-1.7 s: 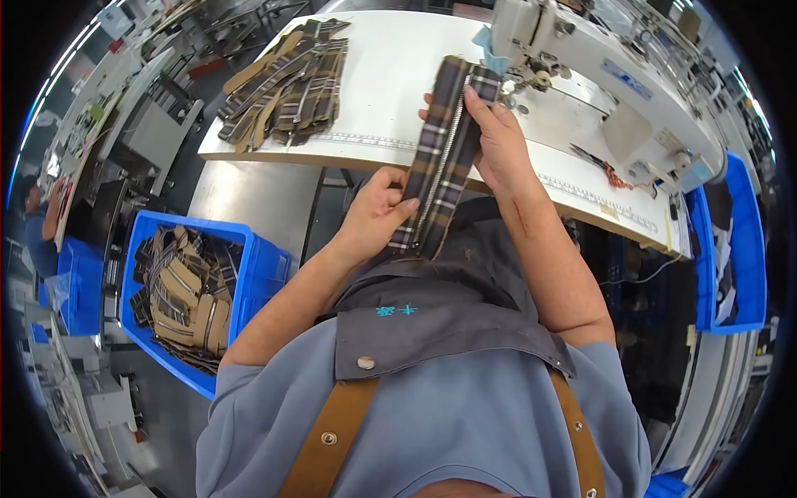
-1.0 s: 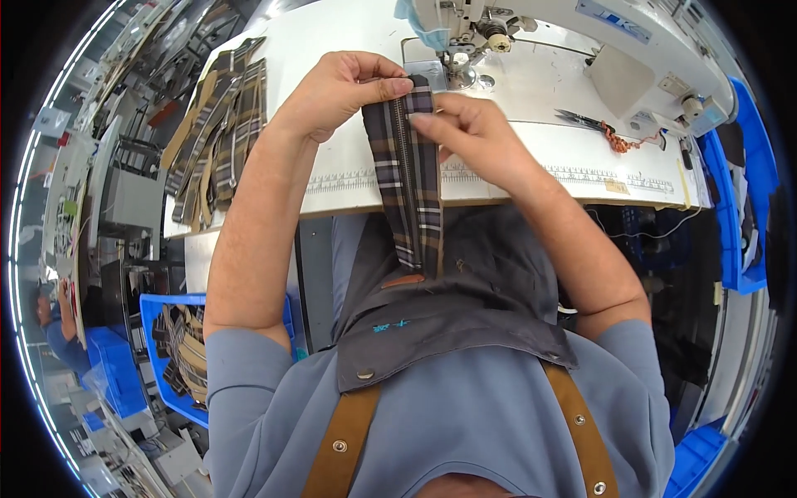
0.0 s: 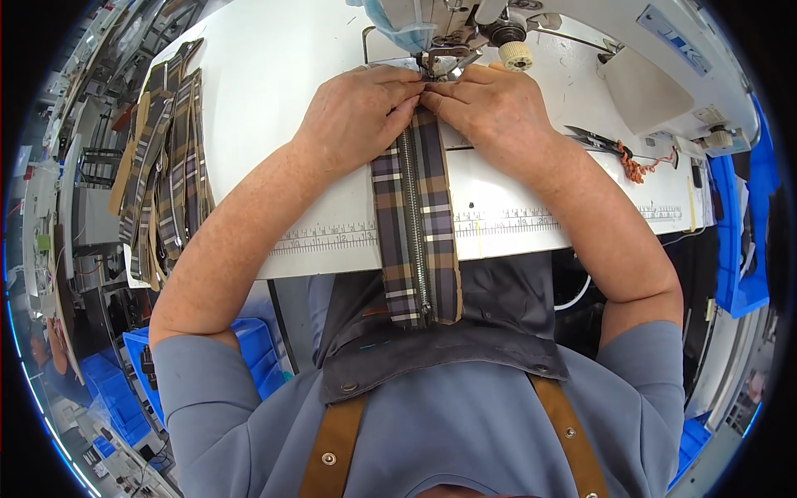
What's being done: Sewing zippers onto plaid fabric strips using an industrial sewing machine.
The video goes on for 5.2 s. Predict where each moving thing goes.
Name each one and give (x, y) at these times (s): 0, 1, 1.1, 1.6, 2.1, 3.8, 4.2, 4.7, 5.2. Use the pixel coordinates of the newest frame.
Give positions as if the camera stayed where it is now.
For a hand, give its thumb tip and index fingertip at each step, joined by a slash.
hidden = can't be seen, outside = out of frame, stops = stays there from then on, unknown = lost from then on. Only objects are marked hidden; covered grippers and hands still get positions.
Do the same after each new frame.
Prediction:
plaid fabric strip with zipper: (415, 205) (419, 196) (416, 180) (415, 120) (389, 55) (413, 224) (421, 213) (418, 208) (419, 198)
left hand: (408, 100)/(416, 85) (423, 145)/(422, 94) (424, 144)/(422, 96) (429, 140)/(426, 98) (419, 112)/(420, 92) (368, 119)/(359, 110) (396, 110)/(402, 84) (417, 120)/(417, 84) (417, 123)/(422, 82)
right hand: (449, 115)/(436, 98) (440, 132)/(447, 99) (441, 130)/(447, 99) (441, 125)/(445, 96) (442, 117)/(445, 96) (429, 137)/(408, 110) (432, 162)/(432, 122) (436, 140)/(442, 107) (436, 138)/(443, 98)

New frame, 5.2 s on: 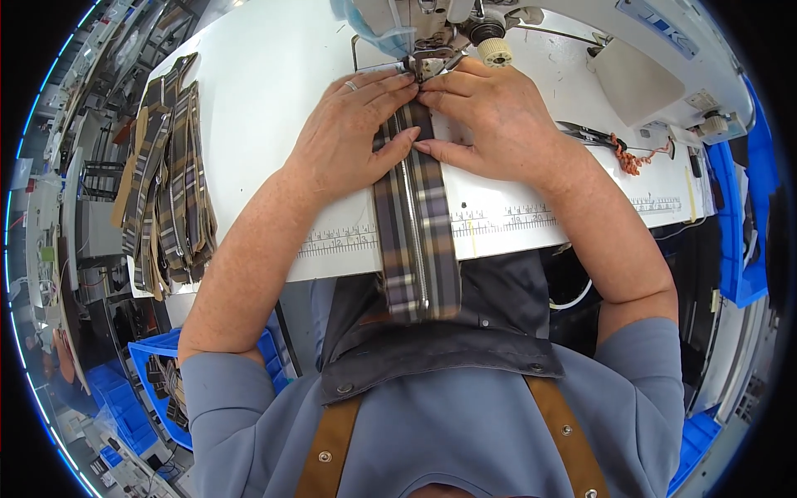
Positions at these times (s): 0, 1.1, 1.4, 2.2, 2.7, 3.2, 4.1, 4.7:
plaid fabric strip with zipper: (412, 202) (377, 64) (369, 47) (276, 60) (272, 68) (272, 68) (272, 68) (261, 66)
left hand: (409, 127)/(412, 87) (406, 126)/(406, 92) (404, 121)/(406, 86) (353, 103)/(332, 78) (377, 82)/(382, 68) (391, 108)/(387, 82) (370, 91)/(367, 71) (361, 81)/(316, 43)
right hand: (427, 141)/(433, 102) (430, 137)/(433, 99) (430, 134)/(435, 98) (448, 86)/(457, 86) (449, 78)/(444, 74) (448, 71)/(454, 57) (510, 69)/(507, 62) (467, 100)/(457, 71)

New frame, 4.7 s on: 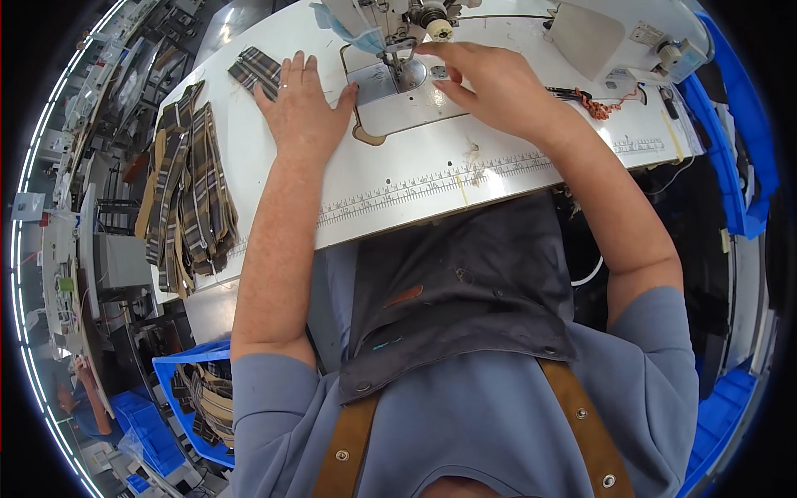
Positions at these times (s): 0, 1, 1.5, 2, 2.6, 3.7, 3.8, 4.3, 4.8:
plaid fabric strip with zipper: (265, 80) (331, 158) (270, 52) stops
plaid fabric strip with zipper: hidden (167, 186) (167, 186) (179, 166) (164, 199) (389, 183) (394, 183) (407, 184) (416, 184)
left hand: (350, 86)/(308, 60) (369, 251)/(362, 185) (315, 73)/(303, 53) (185, 161)/(165, 165) (171, 130)/(168, 120) (373, 98)/(370, 87) (371, 95)/(372, 86) (386, 82)/(384, 79) (385, 79)/(369, 69)
right hand: (437, 82)/(425, 60) (418, 113)/(418, 107) (425, 112)/(409, 103) (429, 110)/(410, 97) (428, 112)/(415, 99) (369, 143)/(410, 139) (376, 148)/(412, 142) (422, 112)/(408, 94) (425, 104)/(406, 95)

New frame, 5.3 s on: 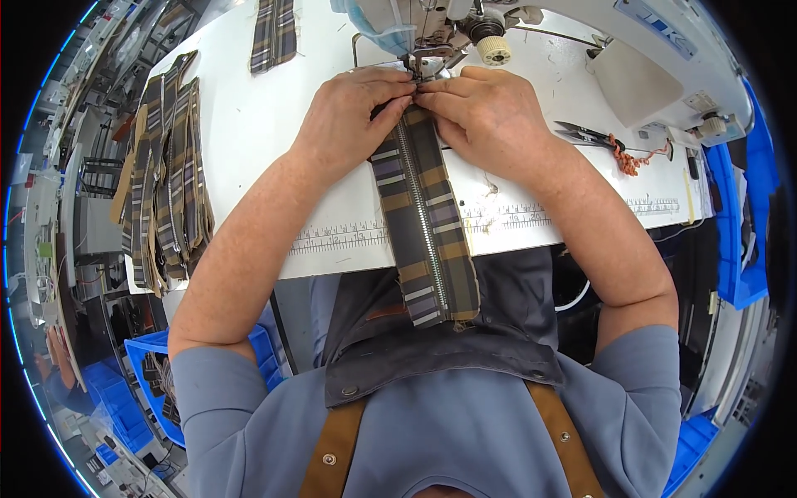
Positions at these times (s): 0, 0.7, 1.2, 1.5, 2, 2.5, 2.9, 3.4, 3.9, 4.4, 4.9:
plaid fabric strip with zipper: (423, 212) (414, 172) (402, 104) (383, 58) (369, 40) (341, 35) (189, 185) (411, 204) (408, 202) (399, 199) (404, 147)
left hand: (402, 103)/(410, 88) (412, 116)/(409, 97) (411, 115)/(409, 99) (411, 113)/(410, 98) (405, 100)/(404, 77) (329, 65)/(337, 62) unknown
right hand: (440, 119)/(431, 103) (436, 135)/(431, 97) (431, 135)/(433, 99) (432, 132)/(433, 98) (430, 129)/(435, 101) (429, 121)/(431, 101) (435, 112)/(434, 99) (438, 135)/(415, 115) (441, 138)/(426, 124) (434, 133)/(430, 98) (432, 129)/(431, 97)

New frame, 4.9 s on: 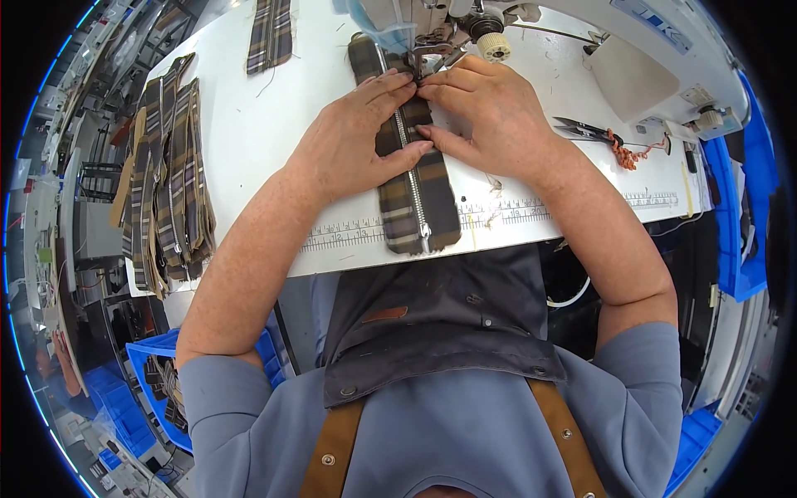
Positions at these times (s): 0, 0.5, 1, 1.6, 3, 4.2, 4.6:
plaid fabric strip with zipper: (406, 143) (386, 79) (369, 42) outside (238, 54) stops
plaid fabric strip with zipper: hidden hidden hidden hidden (418, 207) (417, 207) (412, 181)
left hand: (416, 145)/(409, 86) (414, 129)/(408, 88) (402, 98)/(404, 75) (322, 45)/(334, 33) (444, 328)/(457, 319) (421, 173)/(406, 105) (419, 161)/(404, 95)
right hand: (433, 126)/(430, 94) (434, 127)/(431, 94) (429, 124)/(431, 93) (436, 121)/(430, 92) (426, 138)/(414, 117) (425, 130)/(426, 97) (425, 132)/(428, 98)

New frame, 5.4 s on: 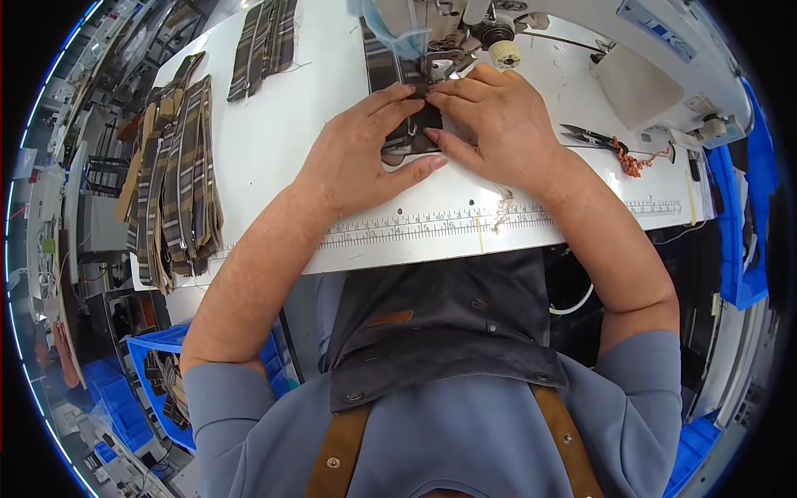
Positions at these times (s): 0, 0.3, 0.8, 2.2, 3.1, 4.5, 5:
plaid fabric strip with zipper: (398, 82) (391, 57) (383, 39) (421, 209) (423, 204) (382, 44) (408, 25)
left hand: (431, 167)/(417, 104) (424, 137)/(412, 88) (384, 78)/(402, 63) (411, 109)/(410, 80) (426, 170)/(424, 113) (408, 101)/(415, 87) (414, 35)/(369, 31)

